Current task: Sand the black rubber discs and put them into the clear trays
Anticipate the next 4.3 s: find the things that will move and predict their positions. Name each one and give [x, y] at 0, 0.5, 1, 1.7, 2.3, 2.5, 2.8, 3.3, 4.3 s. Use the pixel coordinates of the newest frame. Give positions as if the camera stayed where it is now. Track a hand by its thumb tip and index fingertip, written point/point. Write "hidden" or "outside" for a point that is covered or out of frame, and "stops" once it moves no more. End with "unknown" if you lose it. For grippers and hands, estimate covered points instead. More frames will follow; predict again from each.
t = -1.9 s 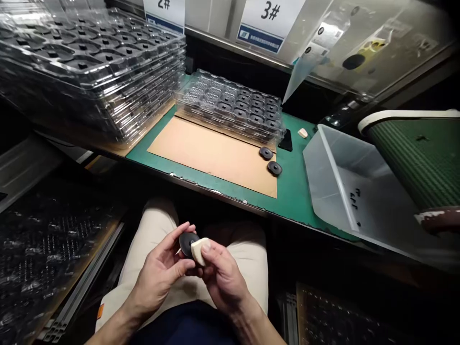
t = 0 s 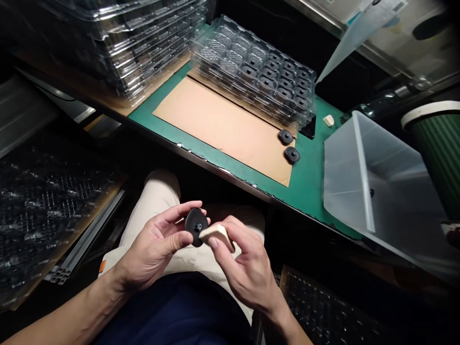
black rubber disc: [196, 227] [192, 224] [196, 214] [198, 235] [199, 220] [196, 233] [200, 219] [195, 239] [193, 248]
cream sanding sponge: [216, 236] [211, 233] [217, 235] [211, 226] [220, 221] [214, 223] [221, 219] [203, 230] [198, 239]
left hand: [196, 231]/[200, 204] [184, 216]/[194, 202] [187, 210]/[194, 194] [193, 216]/[206, 211] [192, 211]/[201, 202] [194, 216]/[205, 214] [192, 213]/[200, 201] [192, 217]/[201, 215] [192, 223]/[203, 222]
right hand: [215, 237]/[210, 242] [209, 234]/[210, 246] [213, 238]/[206, 241] [218, 230]/[210, 221] [216, 227]/[212, 230] [215, 231]/[210, 233] [217, 227]/[211, 226] [211, 232]/[204, 228] [208, 238]/[199, 234]

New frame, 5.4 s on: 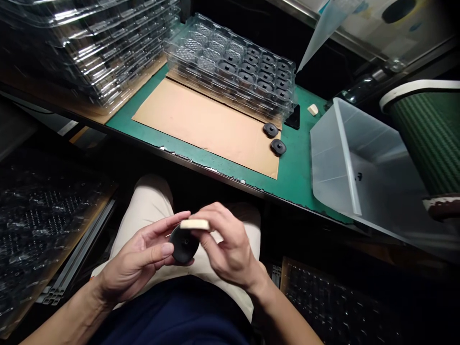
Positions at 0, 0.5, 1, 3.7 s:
black rubber disc: [184, 243] [184, 227] [185, 244] [273, 268]
cream sanding sponge: [195, 225] [202, 251] [201, 268] [301, 275]
left hand: [177, 241]/[186, 216] [190, 229]/[188, 202] [194, 224]/[196, 219] [283, 259]/[268, 251]
right hand: [202, 228]/[196, 219] [204, 230]/[193, 248] [199, 239]/[202, 262] [301, 271]/[299, 256]

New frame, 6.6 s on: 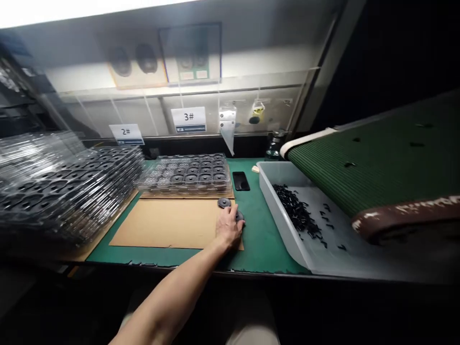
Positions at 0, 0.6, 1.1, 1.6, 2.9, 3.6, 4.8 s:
black rubber disc: [239, 218] [183, 271] outside outside outside outside outside

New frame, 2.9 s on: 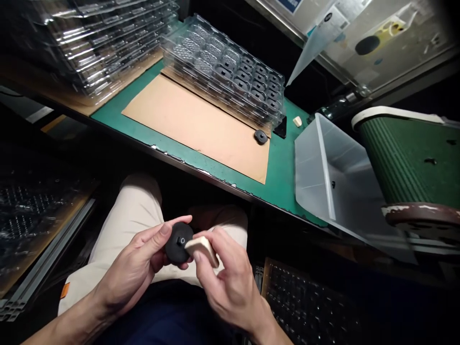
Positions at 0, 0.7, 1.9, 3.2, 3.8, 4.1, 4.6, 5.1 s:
cream sanding sponge: [202, 248] [203, 237] [204, 240] [199, 226] [193, 238] [195, 230] [197, 233] [198, 226]
black rubber disc: [179, 242] [180, 243] [184, 237] [177, 226] [182, 221] [179, 240] [178, 232] [175, 223]
left hand: [173, 223]/[190, 220] [175, 225]/[189, 219] [179, 224]/[192, 216] [173, 224]/[178, 208] [180, 227]/[180, 202] [175, 227]/[186, 216] [174, 230]/[181, 211] [172, 232]/[170, 201]
right hand: [203, 252]/[194, 246] [205, 250]/[195, 242] [206, 247]/[197, 237] [196, 230]/[191, 233] [193, 234]/[191, 242] [199, 234]/[192, 233] [194, 241]/[190, 240] [195, 229]/[193, 230]

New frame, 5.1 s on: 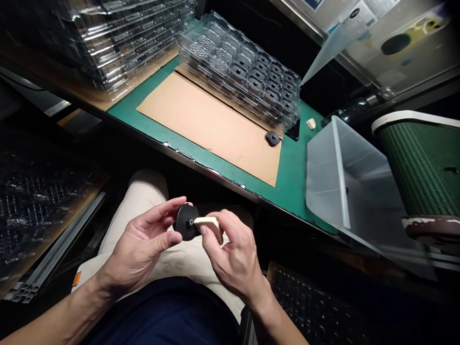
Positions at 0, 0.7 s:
cream sanding sponge: [209, 226] [223, 223]
black rubber disc: [188, 221] [190, 236]
left hand: [185, 231]/[183, 199] [189, 227]/[197, 212]
right hand: [207, 229]/[204, 230] [221, 221]/[217, 216]

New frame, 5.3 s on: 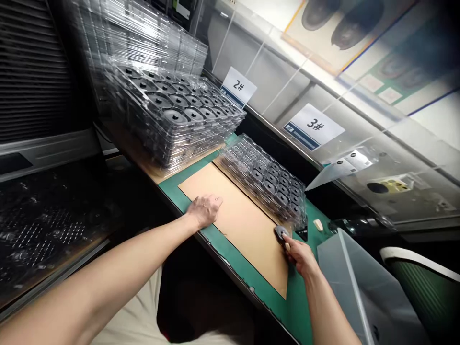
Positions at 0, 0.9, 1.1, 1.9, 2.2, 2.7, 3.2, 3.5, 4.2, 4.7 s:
black rubber disc: [281, 235] hidden hidden outside outside outside outside outside outside outside
left hand: [221, 212]/[220, 205] outside outside outside/[221, 334] outside/[221, 340] outside/[218, 336] outside/[215, 336] [202, 342]/outside outside/[210, 338] outside/[204, 323]

